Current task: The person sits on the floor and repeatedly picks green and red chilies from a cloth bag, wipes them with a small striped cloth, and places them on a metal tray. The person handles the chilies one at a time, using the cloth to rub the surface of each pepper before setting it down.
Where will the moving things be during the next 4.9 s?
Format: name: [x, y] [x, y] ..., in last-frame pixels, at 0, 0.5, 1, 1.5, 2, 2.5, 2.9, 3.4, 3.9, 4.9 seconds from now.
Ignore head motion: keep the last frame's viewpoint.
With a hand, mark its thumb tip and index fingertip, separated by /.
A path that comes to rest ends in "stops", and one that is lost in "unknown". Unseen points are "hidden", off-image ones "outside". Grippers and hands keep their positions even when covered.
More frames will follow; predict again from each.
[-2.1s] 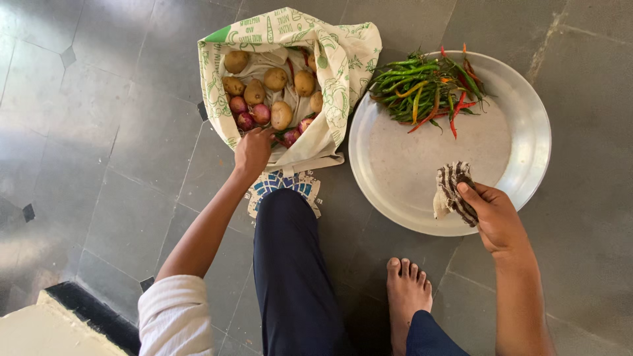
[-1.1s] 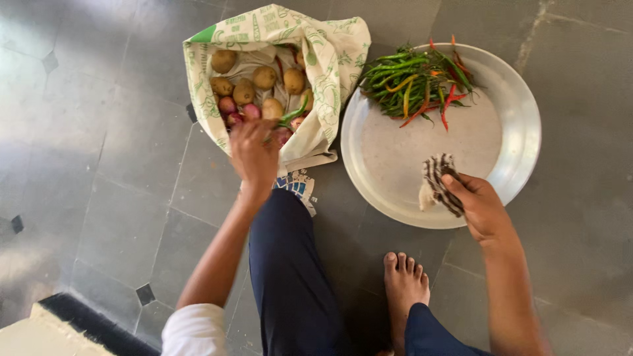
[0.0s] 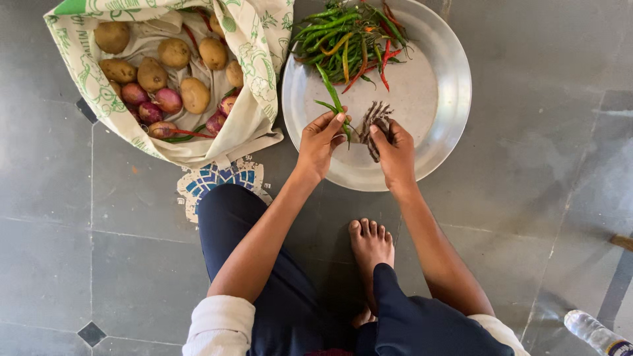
small striped cloth: [375, 127] [368, 128] [398, 117] [397, 131] [382, 123] [391, 117] [399, 112] [401, 108] [438, 105] [378, 121]
pair of green chilies: [334, 102] [337, 106] [356, 93] [350, 111] [342, 128] [352, 123] [363, 125] [372, 112] [362, 108] [356, 131]
left hand: [340, 115]/[346, 110] [342, 118]/[349, 113] [329, 101]/[333, 97] [316, 92]/[326, 86] [331, 98]/[343, 92] [350, 113]/[358, 105] [362, 119]/[370, 111] [361, 118]/[368, 113] [358, 114]/[361, 107] [364, 132]/[368, 114]
right hand: [373, 126]/[372, 132] [363, 133]/[365, 136] [389, 117]/[388, 123] [403, 136]/[403, 128] [375, 127]/[376, 128] [384, 117]/[381, 119] [391, 112]/[389, 112] [397, 108]/[395, 117] [454, 107]/[439, 101] [389, 115]/[383, 112]

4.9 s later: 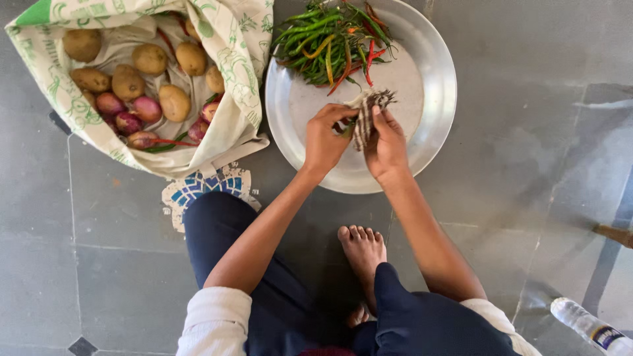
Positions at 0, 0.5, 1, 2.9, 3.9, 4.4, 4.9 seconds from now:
small striped cloth: [366, 116] [404, 127] [362, 124] [343, 132] [331, 119] [328, 123] [351, 96]
pair of green chilies: [345, 126] [376, 147] [337, 149] [330, 171] [321, 109] [322, 112] [316, 98]
left hand: [354, 126]/[357, 108] [185, 196]/[177, 189] [197, 263]/[193, 260] unknown
right hand: [377, 109]/[371, 107] [409, 119]/[405, 115] [370, 117]/[367, 108] [351, 119]/[338, 118] [329, 112]/[330, 107] [327, 113]/[329, 107] [358, 89]/[354, 83]

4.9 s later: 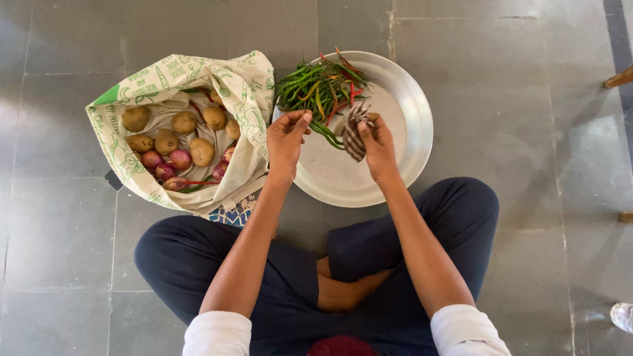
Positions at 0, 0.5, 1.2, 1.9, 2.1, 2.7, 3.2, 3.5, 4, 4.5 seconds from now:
small striped cloth: [355, 132] [335, 142] [330, 154] [326, 164] [327, 169] [358, 131] [355, 136] [349, 145] [335, 154] [325, 156]
pair of green chilies: [327, 135] [329, 137] [329, 163] [311, 133] [304, 131] [314, 140] [327, 147] [338, 150] [333, 160] [323, 138]
left hand: [309, 116]/[310, 116] [323, 127]/[323, 125] [322, 129]/[324, 124] [299, 117]/[299, 113] [289, 111]/[290, 107] [300, 115]/[301, 111] [318, 124]/[318, 118] [335, 126]/[334, 120] [327, 130]/[327, 125] [321, 124]/[320, 119]
right hand: [360, 124]/[356, 122] [335, 135]/[332, 131] [326, 140]/[321, 148] [319, 156]/[314, 161] [319, 164]/[318, 171] [378, 114]/[353, 118] [384, 119]/[349, 118] [370, 127]/[341, 130] [342, 142]/[331, 141] [326, 144]/[319, 153]

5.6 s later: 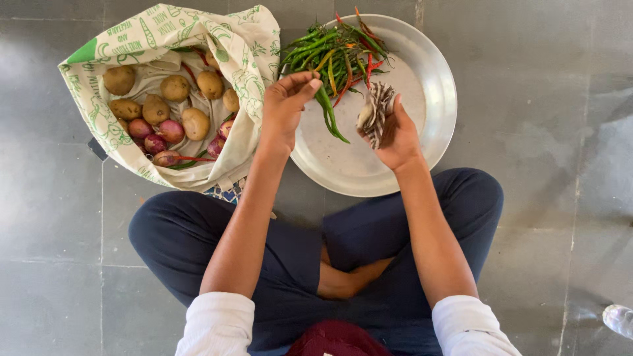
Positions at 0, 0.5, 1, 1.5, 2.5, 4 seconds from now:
small striped cloth: [374, 114] [355, 128] [344, 138] [332, 143] [412, 90] [463, 86]
pair of green chilies: [328, 114] [346, 130] [351, 148] [324, 110] [364, 64] [418, 24]
left hand: [317, 83]/[316, 77] [344, 103]/[344, 98] [346, 111]/[345, 106] [313, 92]/[312, 86] [356, 41]/[352, 35] outside
right hand: [398, 97]/[371, 98] [374, 112]/[348, 113] [349, 120]/[338, 128] [332, 135]/[324, 142] [424, 81]/[410, 80] [477, 81]/[463, 73]

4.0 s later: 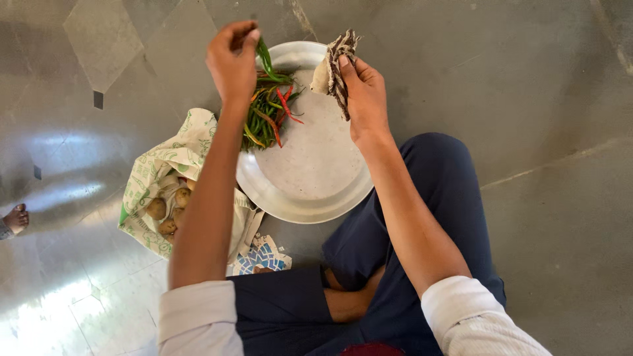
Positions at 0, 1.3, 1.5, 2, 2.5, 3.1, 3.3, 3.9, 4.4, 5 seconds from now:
small striped cloth: [337, 71] [333, 76] [336, 85] [322, 108] [334, 110] [330, 117] [328, 119] [312, 127] [308, 149] [294, 153]
pair of green chilies: [266, 59] [261, 84] stops
red and green chili pair: [208, 257] [208, 257] [208, 257] [208, 257] [208, 257] [208, 257] [205, 241] [212, 184] [253, 174] [267, 172]
left hand: [254, 37]/[254, 30] [235, 187]/[235, 182] [190, 215]/[187, 212] [184, 213]/[184, 208] [218, 239]/[214, 237] [223, 242]/[217, 240] [216, 239]/[210, 238] [237, 180]/[253, 175] [277, 171]/[286, 160] [289, 170]/[296, 170]
right hand: [344, 58]/[328, 61] [340, 63]/[328, 66] [340, 74]/[332, 76] [341, 83]/[309, 92] [360, 90]/[328, 105] [353, 95]/[320, 106] [350, 97]/[317, 107] [326, 101]/[300, 110] [309, 134]/[303, 141] [288, 151]/[291, 155]

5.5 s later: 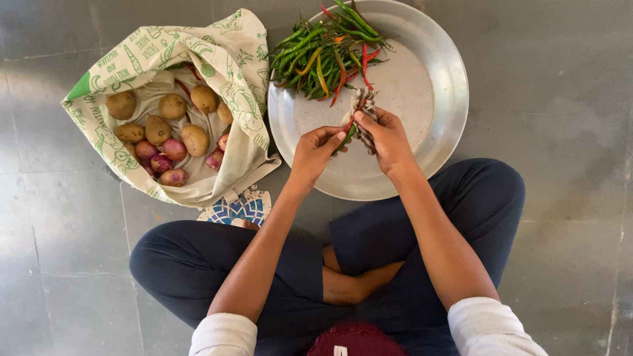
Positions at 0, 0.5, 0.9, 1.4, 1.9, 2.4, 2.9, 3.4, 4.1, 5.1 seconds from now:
small striped cloth: [364, 117] [382, 108] [376, 115] [355, 119] [353, 114] [340, 115] [339, 123] [344, 123] [360, 112] [390, 98]
red and green chili pair: [352, 126] [363, 115] [356, 101] [356, 103] [360, 104] [349, 95] [351, 99] [358, 100] [361, 111] [365, 122]
right hand: [359, 112]/[355, 116] [383, 99]/[374, 103] [396, 99]/[374, 100] [373, 113]/[352, 112] [377, 106]/[352, 110] [354, 119]/[342, 112] [345, 124]/[337, 124] [345, 124]/[339, 122] [364, 110]/[358, 112] [395, 95]/[387, 95]

